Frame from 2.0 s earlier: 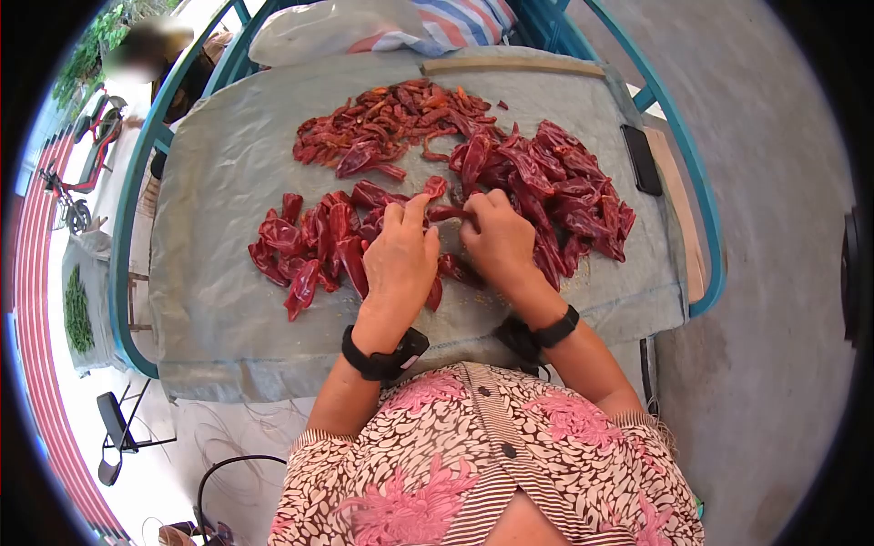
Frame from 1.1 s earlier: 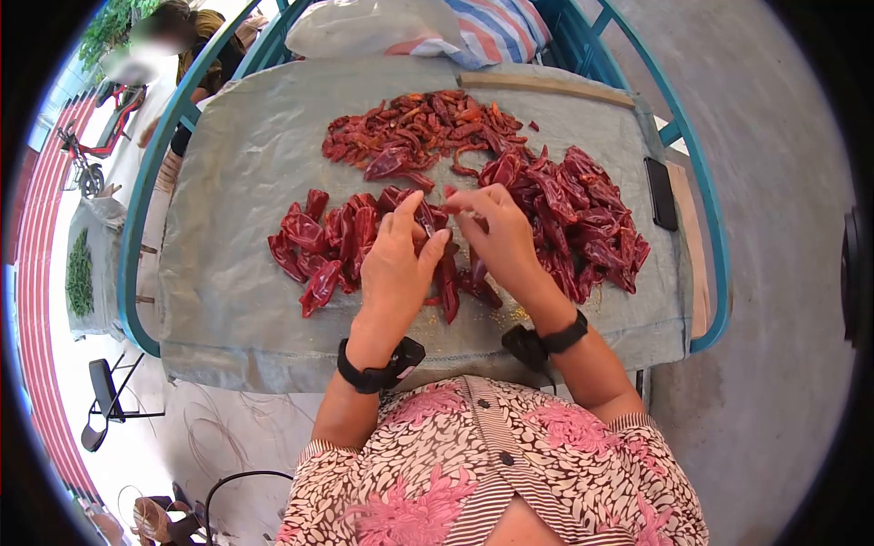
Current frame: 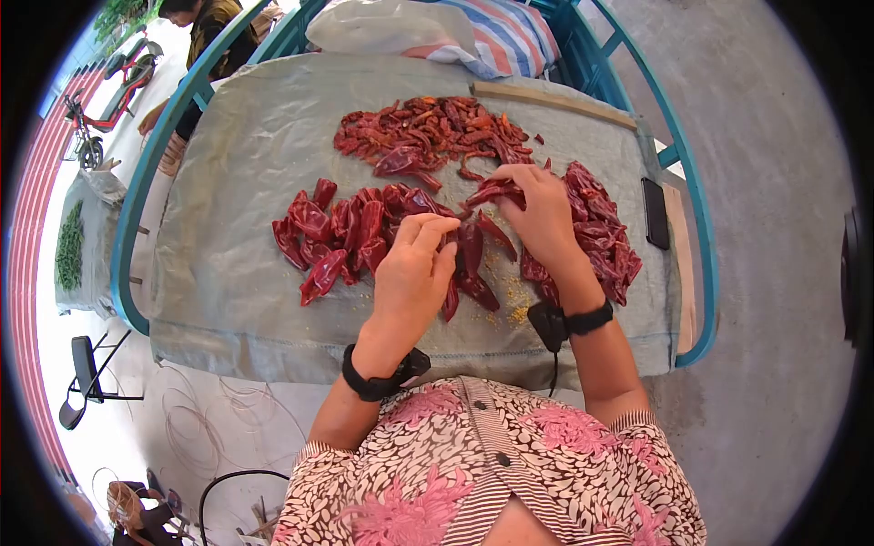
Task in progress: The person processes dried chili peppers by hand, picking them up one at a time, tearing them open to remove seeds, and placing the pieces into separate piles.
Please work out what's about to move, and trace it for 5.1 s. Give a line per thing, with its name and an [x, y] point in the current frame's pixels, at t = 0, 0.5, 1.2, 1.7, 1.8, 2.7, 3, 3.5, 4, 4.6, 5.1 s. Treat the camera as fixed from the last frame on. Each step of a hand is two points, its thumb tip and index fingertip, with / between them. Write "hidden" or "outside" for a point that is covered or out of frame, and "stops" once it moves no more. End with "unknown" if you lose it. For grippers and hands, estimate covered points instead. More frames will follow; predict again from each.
broad dried red chili pepper: [494, 194] [492, 257] [484, 243] hidden hidden hidden hidden hidden hidden hidden hidden
dried red chili pepper: hidden [507, 213] [495, 221] [423, 202] [423, 202] hidden hidden hidden hidden hidden hidden
dried red chili pepper: hidden hidden hidden [507, 180] [505, 180] [466, 213] [456, 246] hidden hidden hidden hidden
dried red chili pepper: hidden hidden hidden hidden hidden hidden hidden [491, 257] [503, 246] [540, 249] hidden
left hand: [450, 249]/[451, 222] [481, 250]/[472, 227] [470, 246]/[473, 211] [415, 207]/[412, 168] [412, 212]/[401, 169] [449, 236]/[440, 213] [439, 239]/[439, 233] [418, 253]/[433, 223] [482, 274]/[479, 250] [519, 260]/[525, 227] [465, 228]/[448, 188]
right hand: [502, 200]/[499, 178] [502, 229]/[496, 213] [496, 243]/[497, 218] [520, 178]/[525, 144] [511, 183]/[511, 150] [488, 232]/[483, 208] [501, 262]/[497, 243] [565, 220]/[564, 199] [543, 239]/[546, 212] [556, 257]/[549, 228] [528, 218]/[535, 173]

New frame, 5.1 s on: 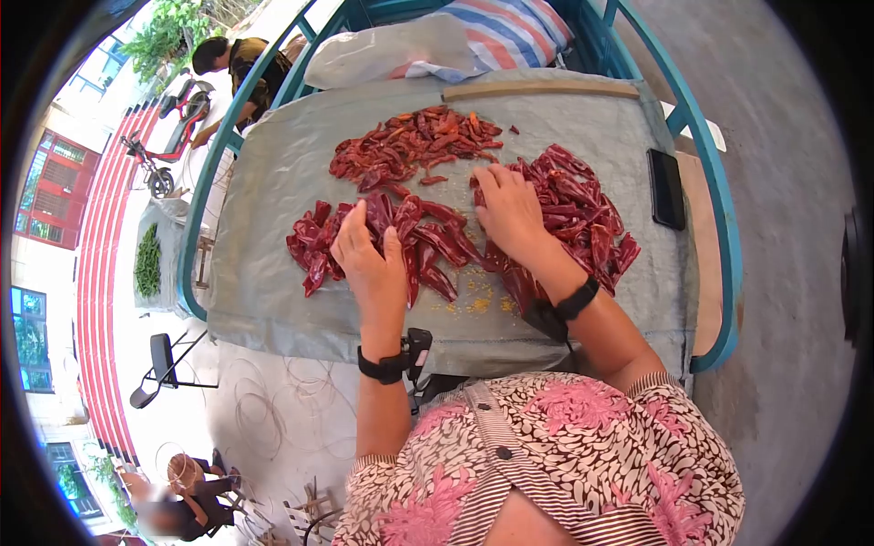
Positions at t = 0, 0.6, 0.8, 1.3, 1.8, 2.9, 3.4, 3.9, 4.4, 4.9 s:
dried red chili pepper: hidden [470, 192] [461, 227] [429, 237] hidden hidden hidden hidden hidden hidden
dried red chili pepper: hidden hidden hidden hidden [462, 260] [445, 256] [476, 261] [450, 252] hidden hidden
dried red chili pepper: hidden hidden hidden hidden hidden hidden hidden [519, 230] [516, 228] [464, 260]
left hand: [387, 230]/[361, 202] [440, 256]/[423, 231] [468, 263]/[457, 246] [437, 258]/[422, 235] [454, 267]/[447, 238] [444, 272]/[428, 232] [446, 273]/[445, 242] [448, 262]/[441, 235] [464, 264]/[464, 239] [451, 264]/[440, 257]
right hand: [482, 211]/[476, 167] [461, 211]/[457, 173] [457, 241]/[450, 208] [480, 225]/[470, 195] [491, 240]/[480, 215] [493, 268]/[495, 244] [513, 271]/[506, 259] [537, 236]/[540, 198] [537, 237]/[537, 220] [482, 251]/[494, 231]

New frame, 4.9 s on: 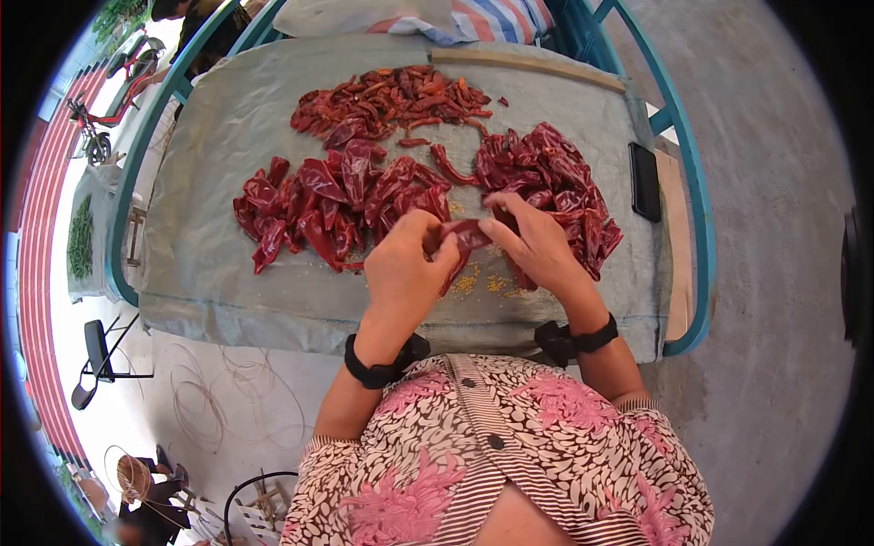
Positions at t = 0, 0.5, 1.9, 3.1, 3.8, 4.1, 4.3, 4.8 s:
dried red chili pepper: [467, 233] [422, 201] hidden hidden hidden hidden hidden hidden
dried red chili pepper: hidden hidden [475, 158] [474, 225] hidden hidden hidden hidden
left hand: [449, 237]/[436, 228] [420, 214]/[392, 190] [448, 229]/[448, 202] [469, 245]/[467, 198] [475, 250]/[482, 221] [486, 275]/[497, 246] [493, 263]/[493, 220] [485, 253]/[480, 221]
right hand: [485, 224]/[494, 204] [504, 194]/[483, 171] [479, 179]/[477, 161] [498, 214]/[485, 206] [508, 277]/[512, 231] [499, 260]/[509, 221] [503, 260]/[515, 222] [494, 272]/[487, 219]

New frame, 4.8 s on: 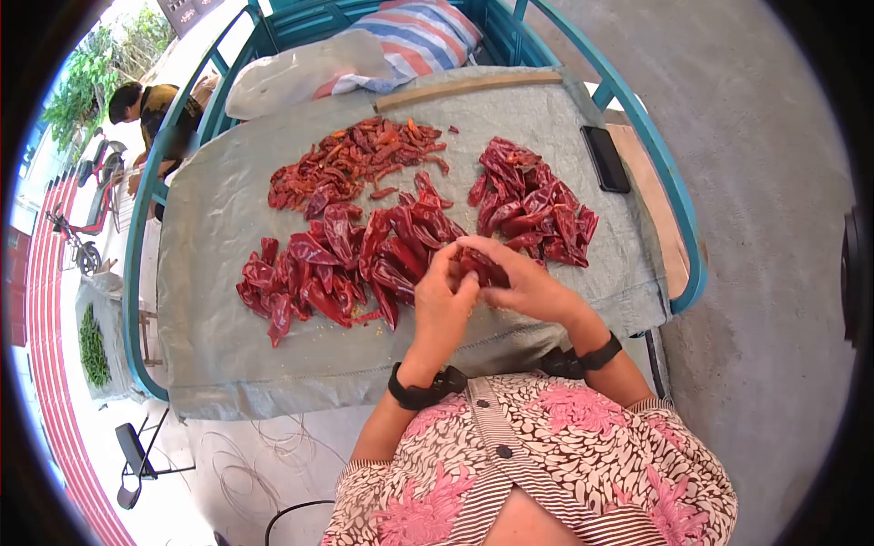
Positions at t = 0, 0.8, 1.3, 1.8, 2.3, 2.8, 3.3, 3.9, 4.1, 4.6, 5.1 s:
slender dried red chili pepper: hidden hidden [494, 208] [496, 233] [435, 231] [435, 231] [435, 231] hidden hidden hidden hidden
broad dried red chili pepper: hidden hidden hidden hidden hidden hidden [495, 204] [490, 237] [465, 232] hidden hidden
left hand: [472, 275]/[460, 247] [497, 293]/[495, 274] [496, 276]/[492, 264] [486, 253]/[476, 233] [472, 262]/[455, 239] [463, 263]/[445, 244] [458, 258]/[444, 242] [495, 254]/[483, 226] [474, 247]/[463, 230] [464, 248]/[452, 218] [500, 265]/[490, 251]
right hand: [484, 290]/[464, 244] [535, 226]/[528, 212] [515, 214]/[506, 193] [536, 237]/[530, 218] [532, 215]/[518, 206] [485, 214]/[468, 207] [507, 217]/[493, 191] [508, 233]/[501, 223] [511, 235]/[506, 221] [537, 229]/[537, 210] [506, 214]/[503, 191]

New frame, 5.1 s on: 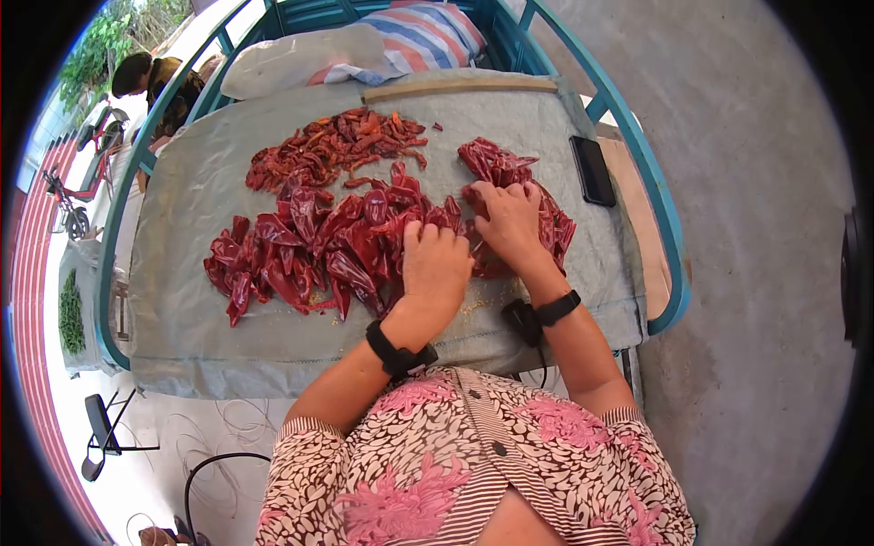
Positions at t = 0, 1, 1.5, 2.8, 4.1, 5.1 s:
dried red chili pepper: [475, 197] [451, 178] hidden hidden hidden hidden
left hand: [467, 265]/[458, 250] [423, 216]/[421, 178] [405, 219]/[423, 190] [408, 222]/[414, 190] [411, 210]/[410, 188] [435, 250]/[442, 235]
right hand: [480, 214]/[479, 190] [467, 204]/[461, 184] [506, 166]/[518, 136] [505, 197]/[520, 163] [467, 197]/[476, 151] [475, 206]/[462, 183]

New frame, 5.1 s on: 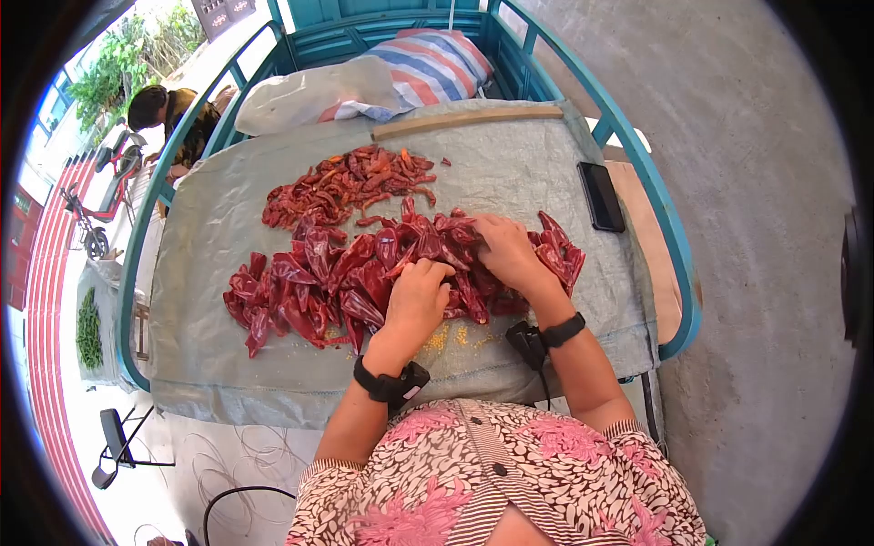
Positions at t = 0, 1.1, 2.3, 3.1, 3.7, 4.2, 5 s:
wide dark red chili pepper: hidden [542, 244] [536, 231] [501, 234] hidden hidden hidden
dark red chili pepper: hidden hidden hidden [543, 289] [506, 284] [503, 228] [503, 228]
pointed dried red chili pepper: hidden hidden hidden [552, 228] [552, 228] [552, 228] [536, 217]
left hand: [444, 287]/[451, 272] [468, 289]/[472, 270] [476, 280]/[476, 253] [478, 265]/[479, 243] [498, 290]/[502, 269] [452, 258]/[453, 230] [412, 273]/[399, 231]
right hand: [483, 242]/[469, 219] [536, 256]/[547, 218] [534, 253]/[542, 234] [554, 288]/[555, 264] [521, 295]/[522, 284] [572, 271]/[585, 242] [537, 233]/[538, 211]

